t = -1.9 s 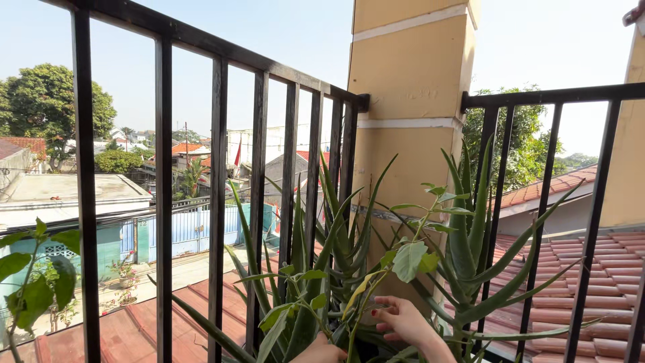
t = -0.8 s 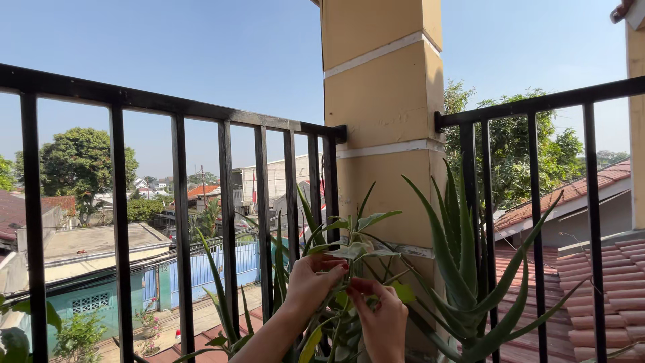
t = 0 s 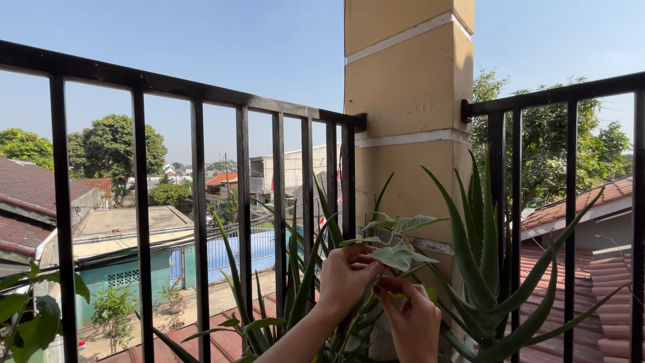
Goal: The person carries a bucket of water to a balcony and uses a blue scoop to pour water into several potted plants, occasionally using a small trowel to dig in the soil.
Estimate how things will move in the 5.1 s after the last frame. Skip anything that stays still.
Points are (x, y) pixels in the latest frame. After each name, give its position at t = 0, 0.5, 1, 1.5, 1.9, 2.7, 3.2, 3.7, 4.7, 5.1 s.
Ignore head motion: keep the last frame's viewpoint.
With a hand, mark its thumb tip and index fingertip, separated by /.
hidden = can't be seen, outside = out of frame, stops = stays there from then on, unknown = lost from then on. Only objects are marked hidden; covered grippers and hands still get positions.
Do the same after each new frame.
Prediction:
left hand: (381, 265)/(374, 253) (387, 268)/(386, 258) (355, 273)/(366, 255) (197, 289)/(209, 298) (186, 318)/(213, 327) (226, 335)/(262, 361) (257, 362)/outside outside outside outside
right hand: (380, 288)/(383, 281) (390, 293)/(394, 280) (395, 297)/(401, 280) (288, 344)/(293, 354) (263, 361)/(267, 348) outside outside outside outside outside

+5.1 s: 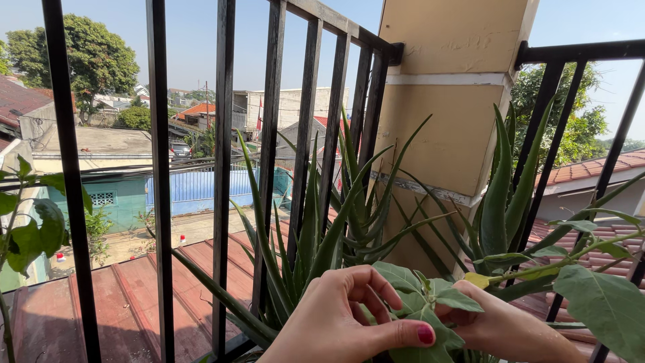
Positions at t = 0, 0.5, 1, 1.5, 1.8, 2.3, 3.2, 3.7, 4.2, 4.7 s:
left hand: (420, 333)/(398, 317) (425, 327)/(425, 298) (448, 316)/(449, 285) (468, 333)/(470, 312) (458, 308)/(471, 323) (467, 318)/(463, 322) (456, 309)/(453, 312) (452, 301)/(447, 304) (434, 281)/(439, 286) (432, 280)/(434, 283)
right hand: (442, 333)/(444, 325) (436, 324)/(429, 319) (454, 258)/(445, 251) (504, 302)/(492, 292) (512, 315)/(503, 303) (502, 317)/(493, 306) (488, 310)/(484, 304) (487, 305)/(483, 300) (482, 299)/(476, 293) (478, 300)/(472, 292)

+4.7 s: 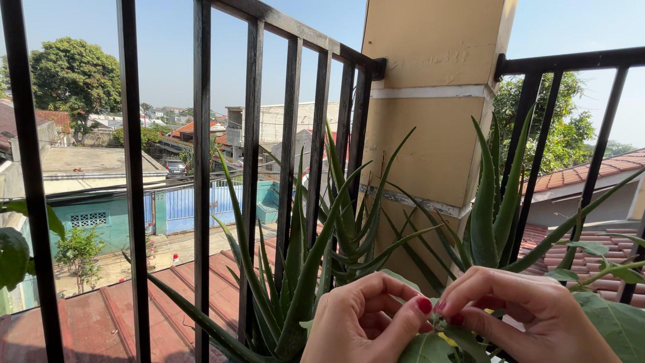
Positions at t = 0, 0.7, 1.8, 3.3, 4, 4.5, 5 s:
left hand: (412, 303)/(416, 305) (424, 312)/(421, 312) (241, 283)/(253, 282) (428, 351)/outside (448, 319)/(446, 319) (453, 347)/(449, 339) (447, 355)/(441, 343)
right hand: (464, 320)/(458, 312) (452, 315)/(445, 307) (438, 319)/(422, 299) outside (523, 361)/(510, 355) (521, 357)/(507, 352) (517, 353)/(506, 349)

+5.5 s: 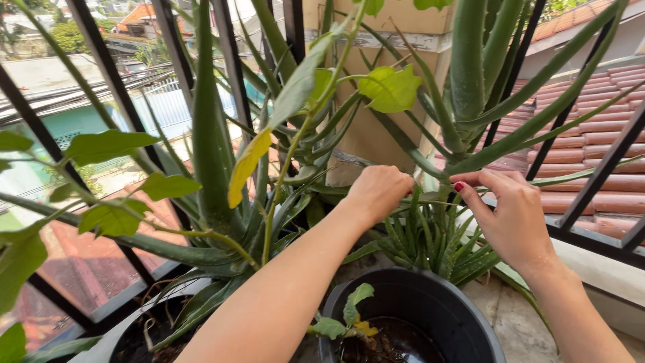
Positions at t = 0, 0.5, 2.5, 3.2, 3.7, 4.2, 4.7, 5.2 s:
left hand: (397, 194)/(408, 183) outside/(365, 340) outside outside outside outside outside outside
right hand: (457, 186)/(456, 175) (300, 231)/(307, 222) outside outside outside unknown

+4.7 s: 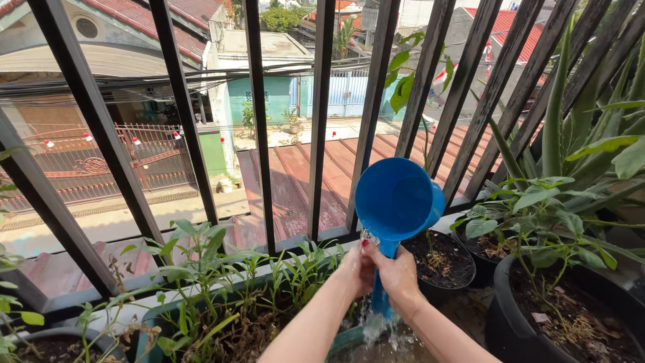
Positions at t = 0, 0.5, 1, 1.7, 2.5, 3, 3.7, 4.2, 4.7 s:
blue plastic water scoop: (397, 202) (401, 230) (366, 211) (241, 246) (270, 234) (342, 212) (424, 191) (632, 158) outside
left hand: (367, 244)/(372, 254) (389, 256)/(387, 254) (348, 239)/(351, 242) (218, 286)/(211, 303) (272, 294)/(278, 289) (328, 259)/(325, 257) (405, 237)/(405, 244) (477, 272)/(477, 268) outside
right hand: (366, 243)/(369, 250) (389, 265)/(403, 289) (371, 255)/(398, 273) (243, 302)/(275, 313) (282, 293)/(301, 284) (349, 260)/(380, 268) (437, 246)/(458, 237) outside outside

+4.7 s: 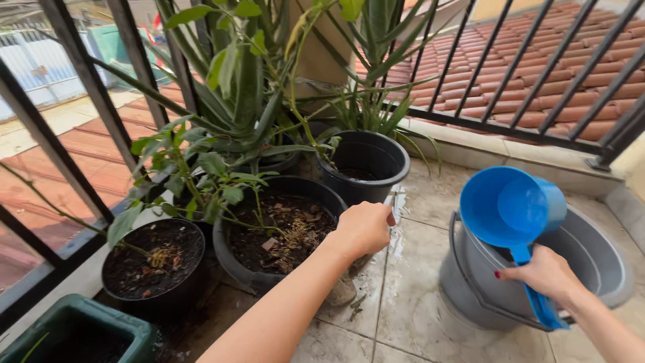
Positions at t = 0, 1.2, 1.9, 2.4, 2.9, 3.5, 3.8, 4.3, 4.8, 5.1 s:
blue plastic water scoop: (512, 210) (465, 292) hidden hidden hidden hidden hidden hidden hidden hidden
small wooden-handled trowel: (346, 285) (346, 285) (346, 285) (359, 260) (341, 131) (291, 145) (295, 155) (296, 144) (284, 158) (285, 157)
left hand: (378, 235)/(388, 228) (320, 250)/(322, 237) (336, 219)/(332, 213) (316, 209)/(317, 203) (290, 214)/(290, 206) (273, 218)/(274, 225) (271, 213)/(278, 214) (258, 215)/(266, 218) (243, 210)/(251, 213) (223, 215)/(238, 222)
right hand: (499, 275)/(519, 264) (469, 325)/(486, 320) (362, 265)/(360, 260) (382, 252)/(376, 244) (377, 139)/(379, 126) (298, 158)/(305, 149) (303, 174)/(307, 161) (309, 162)/(308, 150) (298, 168)/(295, 159) (305, 163)/(300, 156)

